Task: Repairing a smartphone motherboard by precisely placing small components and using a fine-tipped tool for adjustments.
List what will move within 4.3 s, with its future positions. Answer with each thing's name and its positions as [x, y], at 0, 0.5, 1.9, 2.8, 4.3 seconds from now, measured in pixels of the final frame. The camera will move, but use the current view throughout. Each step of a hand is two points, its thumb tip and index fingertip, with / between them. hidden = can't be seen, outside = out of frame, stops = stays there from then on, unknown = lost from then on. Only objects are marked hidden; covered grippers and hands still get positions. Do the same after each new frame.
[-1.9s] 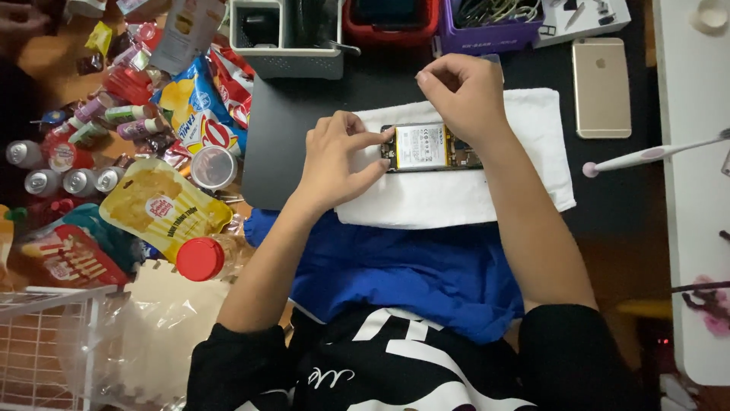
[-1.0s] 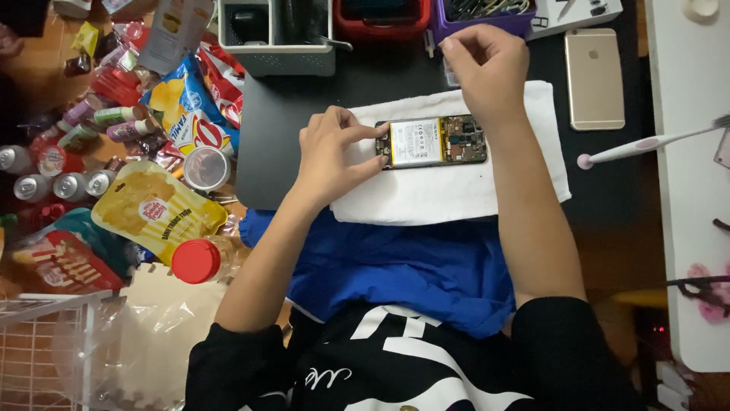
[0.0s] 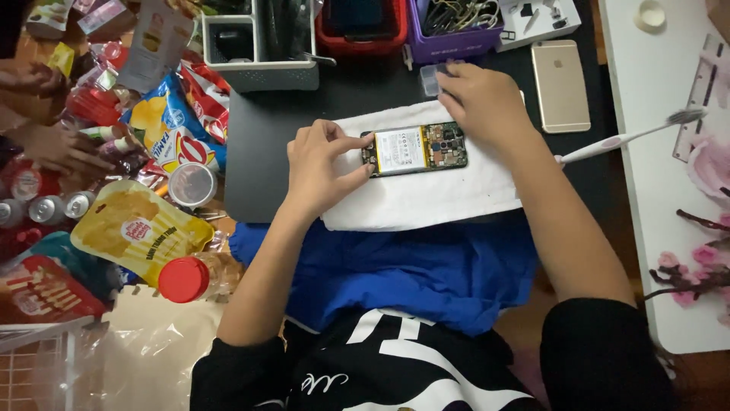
right hand: [443, 96]/[438, 77] [435, 150]/[433, 144] [440, 159]/[439, 145] [436, 146]/[435, 126] [437, 147]/[432, 135]

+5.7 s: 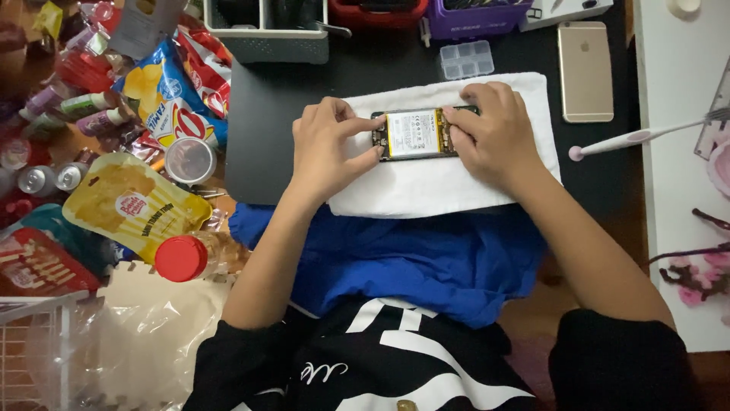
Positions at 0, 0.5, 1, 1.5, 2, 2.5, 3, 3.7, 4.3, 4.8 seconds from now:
left hand: [379, 153]/[376, 129] [376, 152]/[375, 130] [373, 150]/[376, 129] [371, 150]/[374, 128] [371, 151]/[374, 131] [372, 151]/[374, 130] [371, 151]/[375, 129] [443, 107]/[437, 102] [440, 99]/[442, 89] [450, 117]/[437, 100]
right hand: [455, 125]/[450, 119] [475, 106]/[461, 98] [448, 109]/[453, 107] [451, 108]/[454, 109] [448, 107]/[457, 110] [451, 111]/[457, 113] [461, 107]/[466, 113] [456, 144]/[455, 133] [451, 148]/[450, 126] [466, 139]/[465, 124]

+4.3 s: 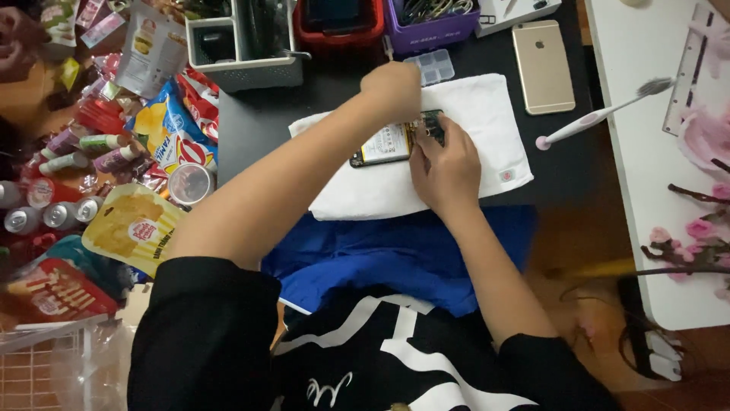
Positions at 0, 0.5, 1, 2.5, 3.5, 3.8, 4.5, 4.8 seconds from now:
left hand: [407, 104]/[410, 96] [419, 119]/[406, 106] [417, 120]/[405, 115] [416, 117]/[409, 114] [410, 105]/[412, 111] [406, 126]/[416, 119] [402, 142]/[411, 127] [410, 141]/[414, 125]
right hand: [419, 147]/[415, 127] [430, 137]/[429, 124] [433, 134]/[437, 118] [434, 134]/[437, 113] [451, 128]/[448, 108] [431, 135]/[428, 117] [428, 140]/[422, 129] [433, 141]/[425, 126]

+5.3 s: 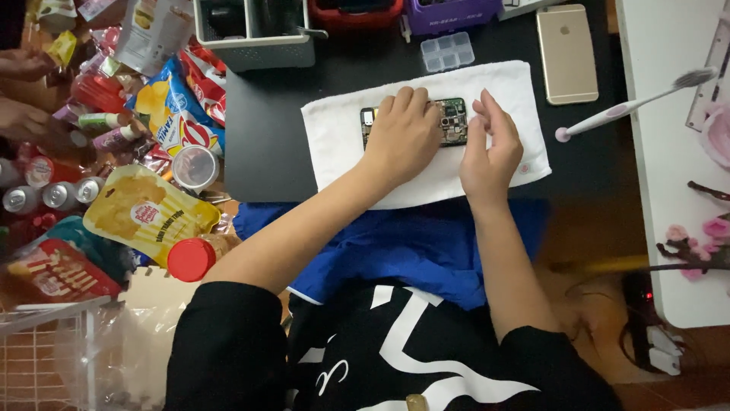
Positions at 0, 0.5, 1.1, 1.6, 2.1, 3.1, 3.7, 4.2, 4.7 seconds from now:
left hand: [430, 130]/[429, 117] [399, 124]/[415, 100] [346, 143]/[349, 118] [350, 144]/[352, 119] [355, 149]/[361, 133] [373, 150]/[367, 126] stops
right hand: [478, 123]/[482, 95] [478, 124]/[478, 99] [435, 97]/[446, 101] [438, 101]/[451, 98] [446, 95]/[460, 90] [515, 103]/[514, 89] [459, 62]/[440, 61] [444, 43]/[440, 39] outside

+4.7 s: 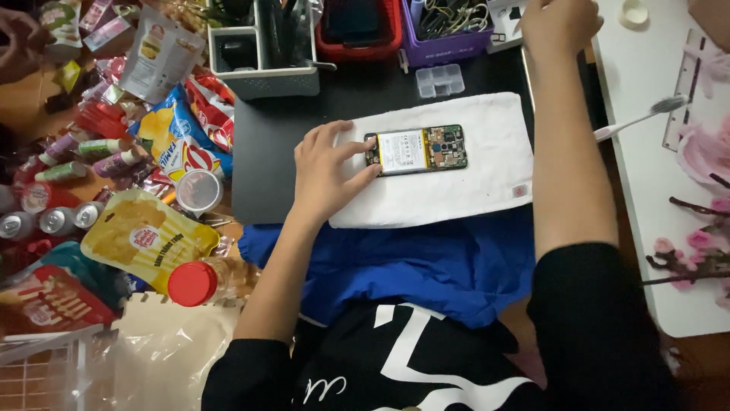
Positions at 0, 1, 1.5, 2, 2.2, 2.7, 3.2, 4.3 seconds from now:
right hand: outside/[541, 0] [476, 87]/[465, 80] [447, 92]/[442, 89] [443, 95]/[446, 93] [442, 95]/[444, 95] [442, 97]/[444, 99] [446, 84]/[450, 84] [412, 117]/[417, 118]

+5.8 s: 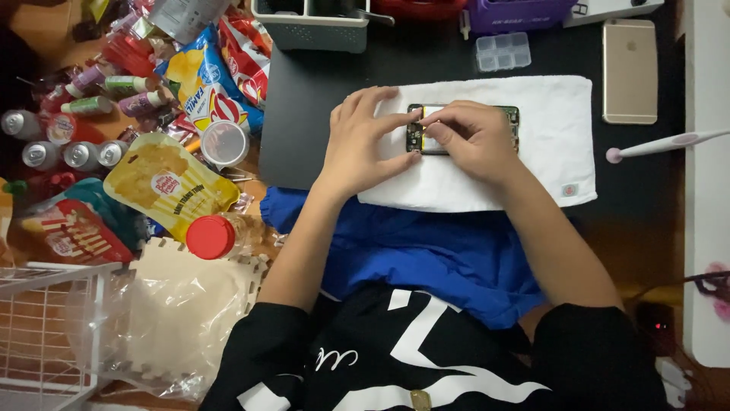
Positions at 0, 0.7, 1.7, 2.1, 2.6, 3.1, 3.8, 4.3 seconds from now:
small fine-tipped precision screwdriver: [430, 123] [429, 125] [435, 123] [451, 127] [443, 148] [437, 149] stops
left hand: [417, 160]/[416, 121] [416, 157]/[416, 119] [409, 138]/[408, 139] [398, 114]/[402, 122] [415, 133]/[424, 142] [416, 136]/[429, 144] [418, 142]/[431, 144] [418, 145]/[427, 149]
right hand: [427, 122]/[423, 124] [424, 120]/[422, 128] [438, 108]/[434, 115] [468, 117]/[456, 121] [449, 157]/[447, 144] [445, 159]/[443, 146] [446, 162]/[445, 149] [450, 162]/[448, 152]

